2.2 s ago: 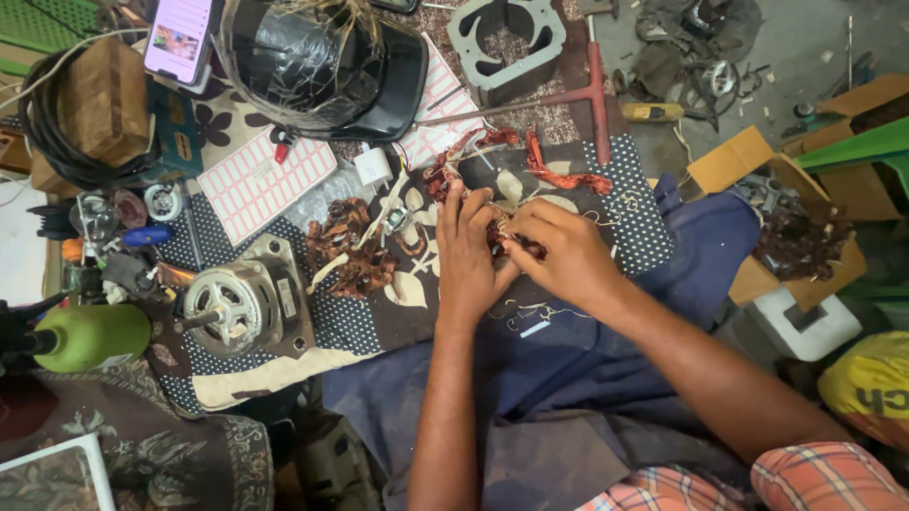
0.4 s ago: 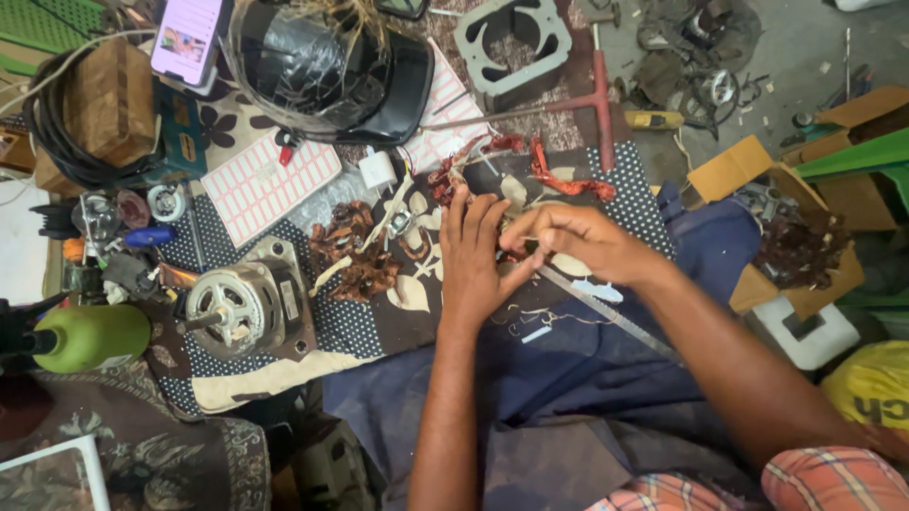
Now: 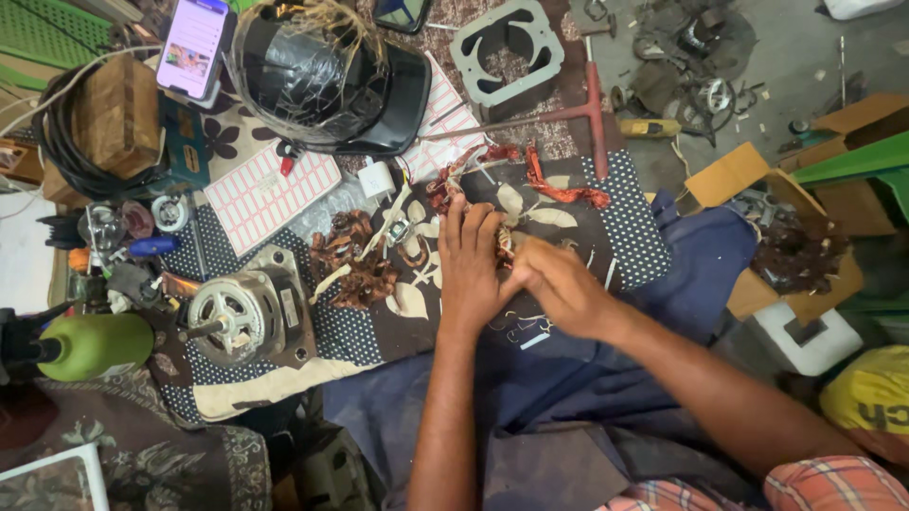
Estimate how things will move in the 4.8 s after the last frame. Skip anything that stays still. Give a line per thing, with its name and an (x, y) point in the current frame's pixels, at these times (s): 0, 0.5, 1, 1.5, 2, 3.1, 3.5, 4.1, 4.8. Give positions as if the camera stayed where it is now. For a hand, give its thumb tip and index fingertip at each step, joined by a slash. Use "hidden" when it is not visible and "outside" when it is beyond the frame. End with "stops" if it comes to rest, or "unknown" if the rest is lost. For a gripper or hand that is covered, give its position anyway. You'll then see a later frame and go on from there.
copper winding bundle tied with string: (497, 241) (499, 236) (499, 238) (497, 234) (496, 234) (493, 231) (490, 225) (492, 227) (484, 220)
left hand: (537, 265)/(498, 213) (535, 261)/(499, 214) (538, 266)/(496, 207) (540, 268)/(495, 223) (508, 254)/(498, 224) (492, 256)/(496, 235) (495, 254)/(492, 224) (505, 254)/(499, 223) (501, 264)/(503, 251)
right hand: (527, 268)/(530, 276) (553, 226)/(571, 240) (543, 235)/(542, 213) (526, 250)/(522, 241) (526, 255)/(524, 251) (538, 228)/(532, 221) (514, 266)/(522, 249) (523, 261)/(522, 248) (545, 252)/(536, 245)

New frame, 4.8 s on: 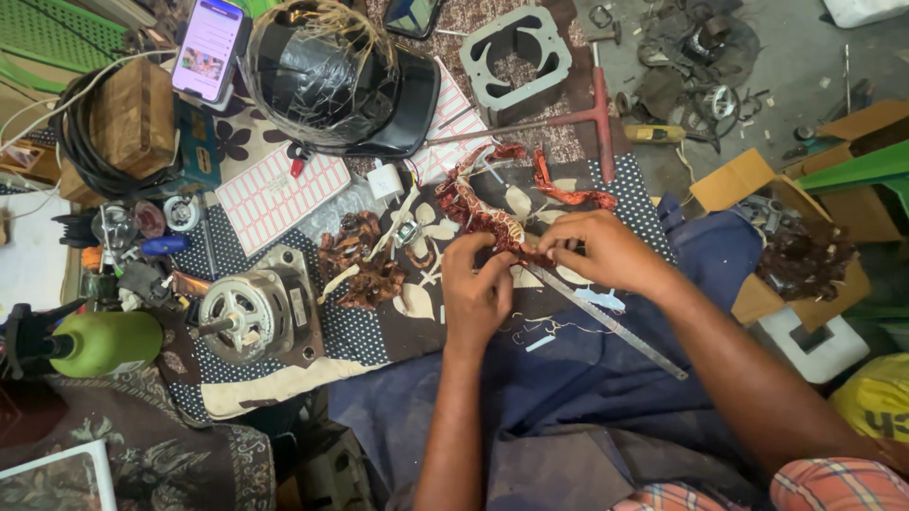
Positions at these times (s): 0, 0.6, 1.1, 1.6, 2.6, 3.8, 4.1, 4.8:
copper winding bundle tied with string: (490, 223) (470, 222) (458, 235) (480, 191) (486, 199) (454, 212) stops
left hand: (507, 267)/(508, 254) (517, 257)/(497, 228) (468, 289)/(436, 256) (486, 253)/(474, 217) (501, 262)/(495, 233) (481, 255)/(462, 230) (498, 254)/(458, 236) (478, 260)/(460, 247)
right hand: (551, 255)/(541, 249) (547, 260)/(534, 246) (543, 255)/(546, 253) (533, 247)/(532, 259) (546, 237)/(550, 250) (538, 258)/(540, 249) (550, 244)/(550, 241) (545, 244)/(537, 229)

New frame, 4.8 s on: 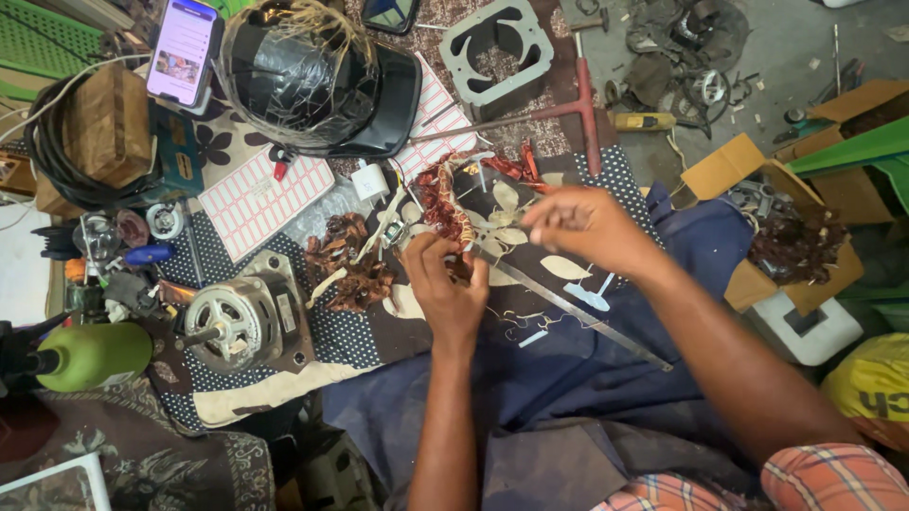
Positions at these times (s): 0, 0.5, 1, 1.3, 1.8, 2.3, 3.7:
copper winding bundle tied with string: (445, 210) (483, 190) (516, 187) (529, 184) (535, 171) (558, 166) (477, 170)
left hand: (469, 257)/(450, 245) (486, 270)/(486, 275) (459, 255)/(410, 202) (480, 271)/(444, 207) (501, 261)/(505, 254) (520, 280)/(525, 263) (478, 254)/(478, 195)
right hand: (535, 239)/(526, 223) (498, 236)/(489, 236) (508, 236)/(505, 217) (531, 218)/(521, 196) (538, 203)/(531, 197) (532, 202)/(532, 206) (489, 241)/(493, 236)

